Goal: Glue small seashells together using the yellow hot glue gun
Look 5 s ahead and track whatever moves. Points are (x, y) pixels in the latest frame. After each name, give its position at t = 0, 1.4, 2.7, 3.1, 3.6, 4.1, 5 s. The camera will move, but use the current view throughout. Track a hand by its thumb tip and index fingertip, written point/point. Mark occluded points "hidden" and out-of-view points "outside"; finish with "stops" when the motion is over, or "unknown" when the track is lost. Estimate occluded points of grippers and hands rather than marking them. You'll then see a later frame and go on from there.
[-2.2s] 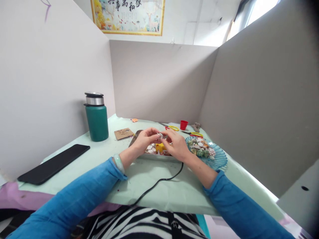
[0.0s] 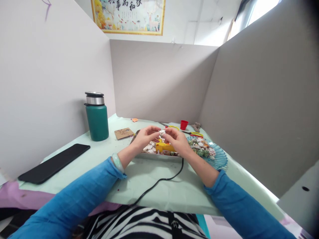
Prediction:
yellow hot glue gun: (165, 147) (165, 147) (165, 147) (165, 147) (164, 144) (181, 119) (170, 129)
small white seashell cluster: (162, 133) (163, 135) (164, 140) (163, 136) (153, 128) stops
left hand: (161, 134)/(161, 131) (163, 139)/(164, 135) (164, 141)/(165, 137) (161, 137)/(163, 134) (153, 127)/(152, 126) stops
right hand: (164, 134)/(163, 133) (167, 134)/(165, 136) (166, 138)/(166, 136) (165, 133)/(167, 136) (166, 145)/(166, 144) (179, 122)/(180, 124) (167, 135)/(166, 139)

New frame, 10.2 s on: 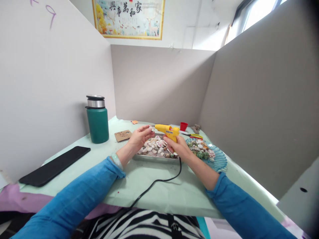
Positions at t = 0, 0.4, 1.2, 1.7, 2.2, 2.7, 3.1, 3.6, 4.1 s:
small white seashell cluster: (153, 129) (152, 129) (152, 128) (152, 128) (152, 128) (152, 129) (152, 128) (152, 129) (162, 137)
left hand: (152, 129)/(150, 126) (152, 130)/(151, 127) (152, 129)/(150, 126) (151, 129)/(150, 126) (151, 129)/(150, 126) (151, 129)/(150, 126) (152, 129)/(151, 127) (152, 129)/(151, 126) (161, 139)/(162, 135)
right hand: (164, 138)/(165, 141) (164, 138)/(165, 141) (164, 138)/(165, 141) (164, 138)/(165, 141) (164, 138)/(164, 141) (164, 138)/(165, 141) (164, 138)/(164, 141) (167, 135)/(167, 138) (168, 133)/(169, 133)

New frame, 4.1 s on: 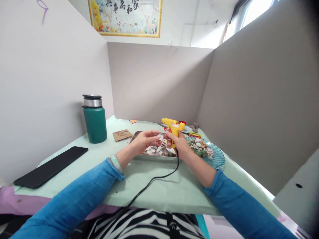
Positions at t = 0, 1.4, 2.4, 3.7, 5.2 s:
yellow hot glue gun: (173, 127) (173, 129) (173, 127) (163, 147) (163, 147)
small white seashell cluster: (160, 136) (161, 137) (153, 129) (155, 131) (154, 132)
left hand: (160, 138)/(161, 134) (161, 139)/(160, 137) (154, 131)/(152, 129) (155, 132)/(154, 130) (156, 133)/(157, 129)

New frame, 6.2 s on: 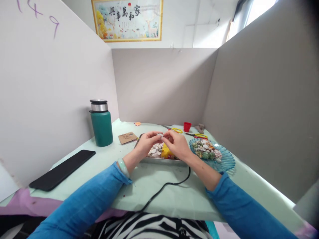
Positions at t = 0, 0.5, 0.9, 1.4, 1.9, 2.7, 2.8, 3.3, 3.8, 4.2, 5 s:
left hand: (161, 136)/(162, 134) (164, 138)/(165, 136) (166, 141)/(165, 136) (166, 141)/(165, 137) (165, 142)/(164, 138) (166, 140)/(165, 138) (165, 140)/(164, 137) (165, 142)/(162, 136) (164, 137)/(162, 136) stops

